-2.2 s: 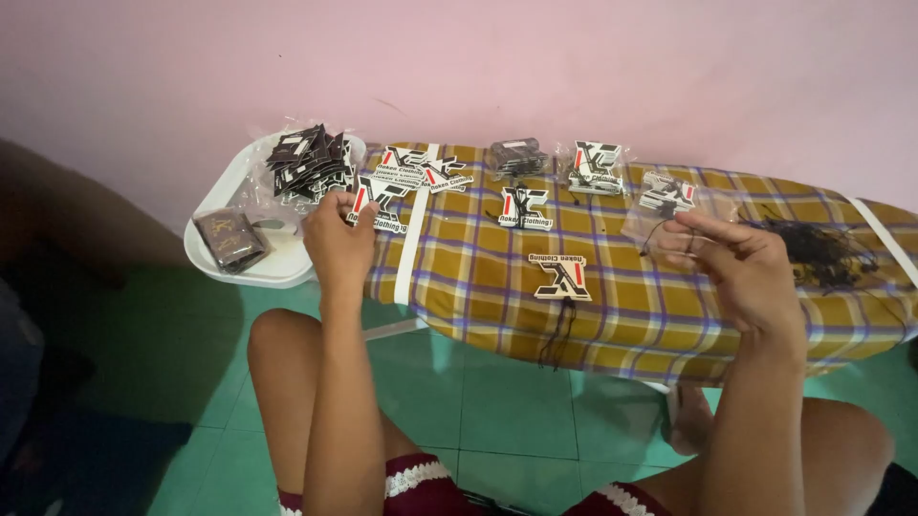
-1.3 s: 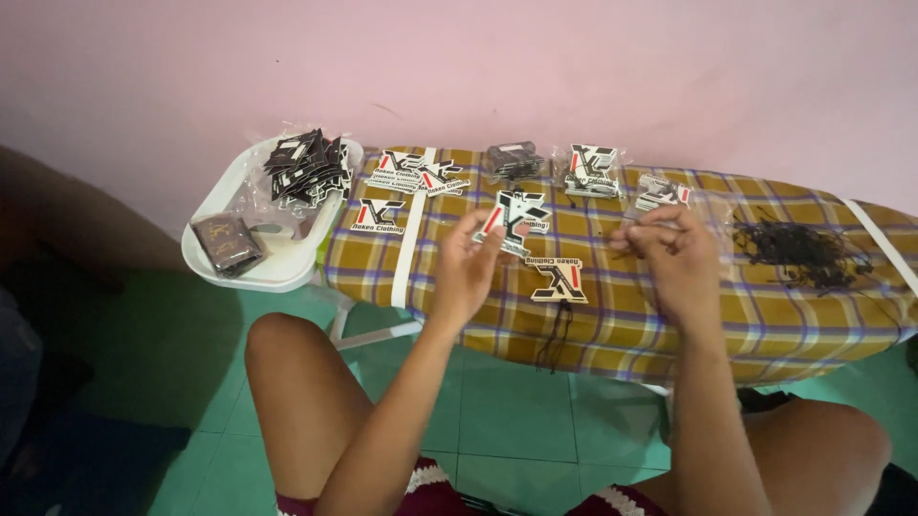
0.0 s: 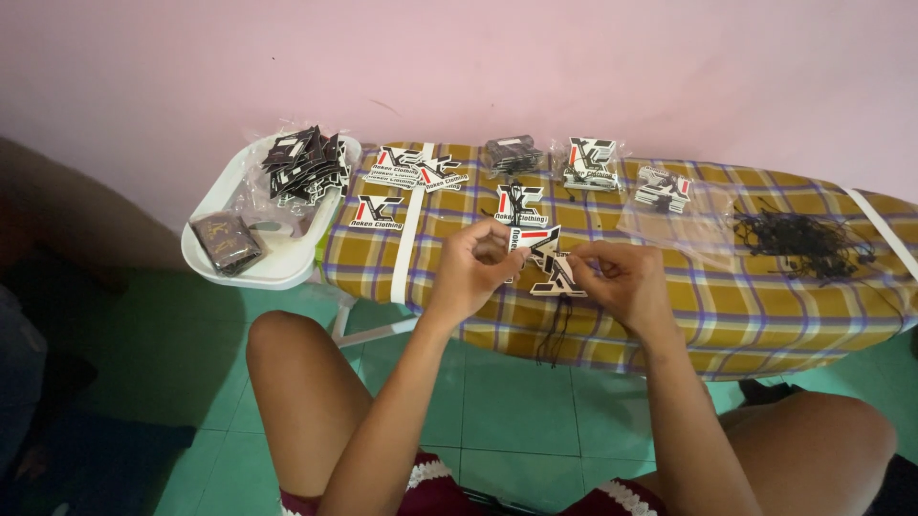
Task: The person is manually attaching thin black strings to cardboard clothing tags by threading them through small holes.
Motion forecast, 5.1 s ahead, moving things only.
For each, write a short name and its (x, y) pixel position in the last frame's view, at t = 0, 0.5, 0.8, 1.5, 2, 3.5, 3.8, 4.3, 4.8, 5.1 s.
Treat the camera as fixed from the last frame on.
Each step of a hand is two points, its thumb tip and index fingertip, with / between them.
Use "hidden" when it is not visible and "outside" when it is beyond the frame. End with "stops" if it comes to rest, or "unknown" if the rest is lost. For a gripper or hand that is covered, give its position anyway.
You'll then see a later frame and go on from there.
white logo clothing tag: (535, 247) (539, 250) (542, 251) (554, 262) (544, 255) (560, 255) (562, 259) (558, 265) stops
left hand: (527, 254)/(519, 247) (528, 258)/(522, 252) (536, 267)/(528, 258) (535, 272)/(535, 269) (533, 262)/(527, 253) (539, 234)/(565, 233) (543, 235)/(563, 249) (547, 295)/(545, 285) stops
right hand: (568, 261)/(569, 261) (563, 263)/(562, 259) (563, 261)/(566, 258) (575, 274)/(557, 258) (572, 251)/(581, 236) (616, 287)/(599, 257) (577, 304)/(574, 283) (581, 303)/(574, 282) (576, 307)/(573, 290) (577, 307)/(573, 289)

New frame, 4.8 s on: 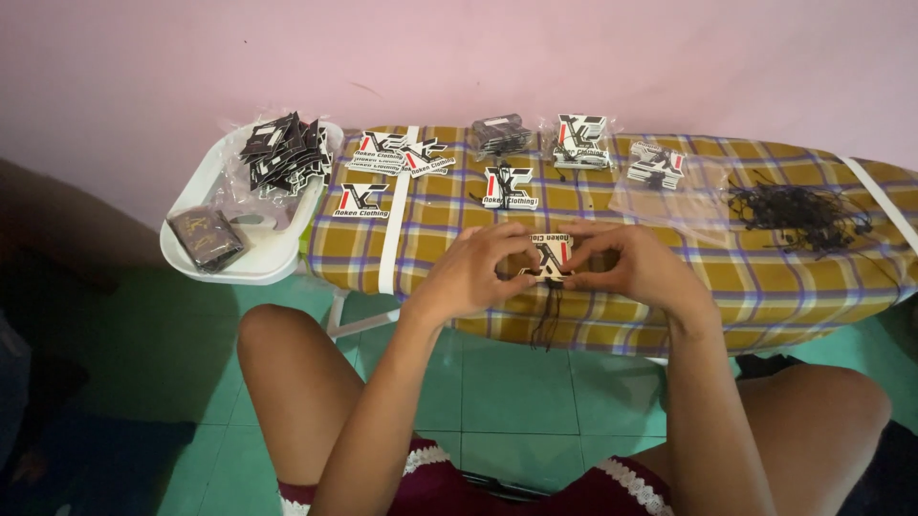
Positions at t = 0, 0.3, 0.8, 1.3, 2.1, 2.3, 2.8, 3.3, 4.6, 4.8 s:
stack of strung clothing tags: (548, 259) (547, 261) (546, 263) (547, 251) (554, 244) (553, 231) (535, 241) (538, 252) stops
left hand: (537, 281)/(534, 265) (539, 287)/(532, 269) (534, 295)/(536, 241) (533, 289)/(541, 215) (539, 263)/(552, 199) (555, 256)/(527, 182) (552, 243)/(539, 208) (551, 245)/(540, 209) stops
right hand: (567, 292)/(564, 274) (568, 292)/(564, 274) (574, 296)/(566, 270) (564, 273)/(570, 210) (546, 269)/(558, 232) (546, 259)/(564, 222) (530, 267)/(537, 236) stops

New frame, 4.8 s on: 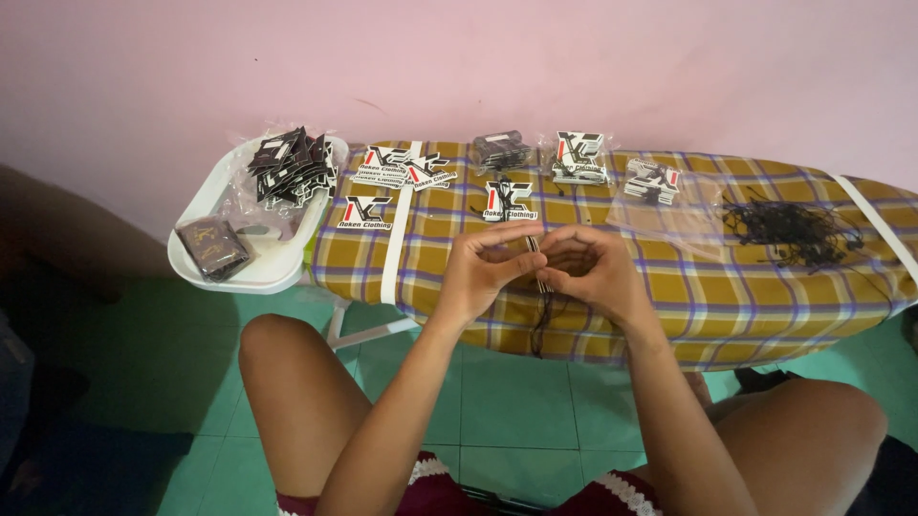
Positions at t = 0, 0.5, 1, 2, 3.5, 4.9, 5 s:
stack of strung clothing tags: (539, 264) (534, 256) (561, 247) (496, 213) (536, 268) stops
thin black string: hidden hidden hidden hidden (774, 263) (740, 235) (739, 232)
left hand: (547, 261)/(538, 226) (549, 259)/(542, 227) (574, 297)/(553, 212) (502, 244)/(471, 177) (536, 303)/(517, 271) (377, 225)/(349, 202) (375, 225)/(351, 194)
right hand: (534, 280)/(539, 247) (530, 277)/(536, 250) (582, 257)/(588, 234) (524, 294)/(533, 281) (799, 277)/(802, 272) (771, 224)/(765, 223) (763, 215)/(763, 221)

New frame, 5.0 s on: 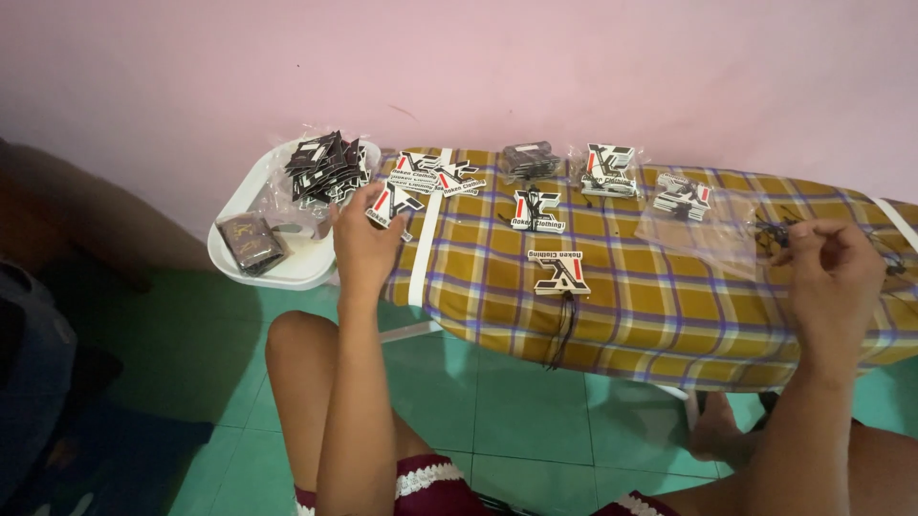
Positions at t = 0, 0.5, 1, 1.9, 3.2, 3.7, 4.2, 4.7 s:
white logo clothing tag: (392, 205) (442, 197) (536, 227) (556, 242) (557, 268) (555, 258) (521, 210) (556, 228)
thin black string: (775, 244) (706, 236) (607, 250) (576, 263) (566, 277) (569, 274) (610, 237) (617, 299)
left hand: (404, 222)/(382, 191) (443, 208)/(434, 194) (539, 227)/(536, 216) (556, 245)/(561, 240) (562, 277)/(565, 262) (559, 268)/(560, 253) (514, 219)/(516, 214) (549, 237)/(545, 218)
right hand: (801, 227)/(801, 233) (708, 235)/(711, 230) (601, 255)/(603, 250) (578, 265)/(580, 261) (567, 278)/(560, 267) (572, 279)/(589, 266) (674, 241)/(681, 234) (658, 346)/(658, 339)

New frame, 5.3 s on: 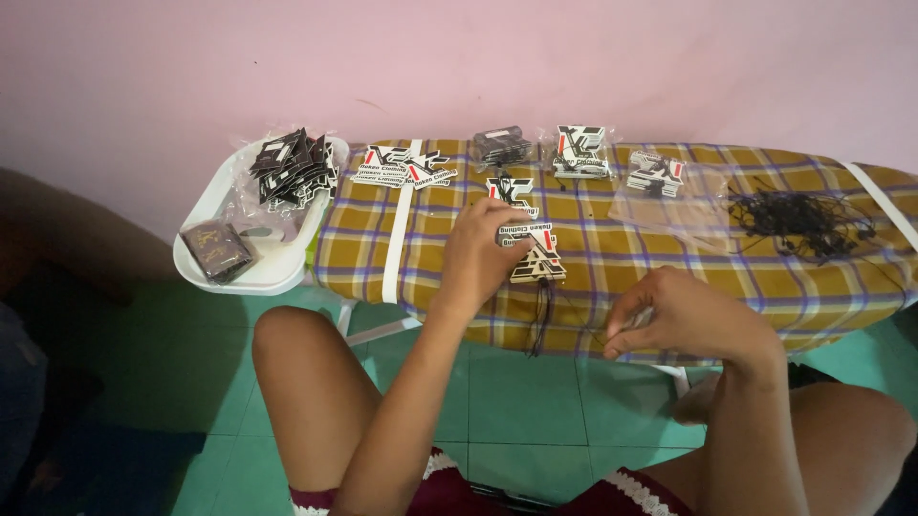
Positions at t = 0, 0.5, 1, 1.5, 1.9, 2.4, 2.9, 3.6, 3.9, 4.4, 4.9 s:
white logo clothing tag: (529, 244) (535, 244) (537, 248) (535, 253) (536, 253) stops
left hand: (531, 243)/(527, 223) (542, 262)/(537, 241) (540, 285)/(532, 248) (539, 285)/(529, 272) (530, 284)/(526, 266) (525, 286)/(526, 262) (529, 284)/(526, 268) (530, 284)/(527, 272) (531, 284)/(528, 274) (530, 283)/(531, 270) (527, 285)/(531, 266)
right hand: (609, 359)/(613, 347) (610, 357)/(619, 350) (594, 304)/(587, 272) (560, 287)/(555, 269) (554, 289)/(549, 265) (534, 288)/(545, 271) (544, 299)/(562, 271) (544, 283)/(565, 293) (544, 287)/(566, 296) (559, 293)/(548, 269) (578, 306)/(570, 259)

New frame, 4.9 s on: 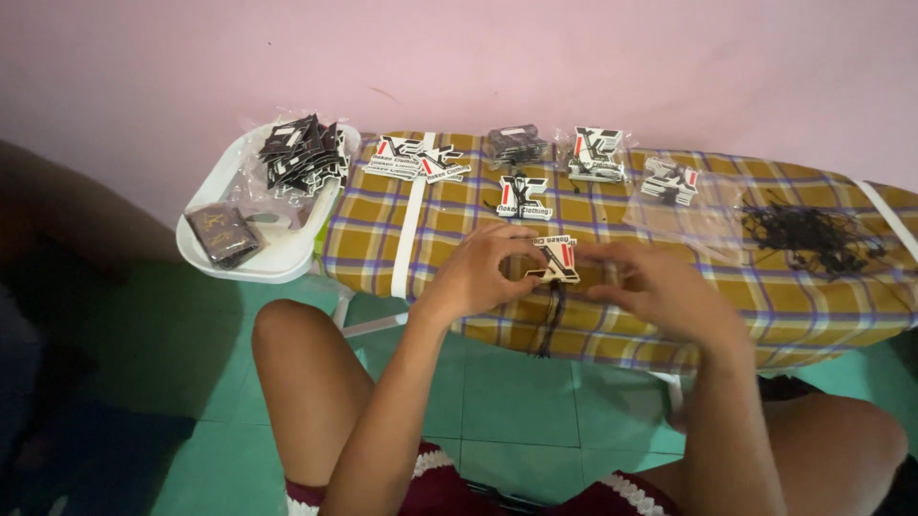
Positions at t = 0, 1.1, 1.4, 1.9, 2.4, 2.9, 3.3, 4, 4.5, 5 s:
white logo clothing tag: (443, 166) (443, 166) (443, 166) (443, 166) (452, 155) (455, 184) (460, 181) (458, 178) (500, 194) (528, 211)
thin black string: hidden (789, 254) (837, 227) (794, 209) (774, 214) (779, 221) (790, 215) (757, 224) (791, 220) (788, 197)
left hand: (538, 283)/(543, 264) (538, 284)/(544, 256) (551, 298)/(544, 250) (522, 235)/(520, 232) (474, 195)/(445, 164) (469, 217)/(450, 235) (467, 220)/(457, 204) (459, 198)/(459, 185) (485, 216)/(488, 202) (504, 227)/(508, 212)
right hand: (589, 306)/(583, 258) (806, 265)/(809, 265) (857, 231)/(857, 231) (809, 220)/(821, 198) (789, 221)/(801, 206) (797, 221)/(806, 215) (811, 217)/(816, 211) (769, 225)/(783, 218) (810, 222)/(803, 203) (793, 194)/(805, 178)

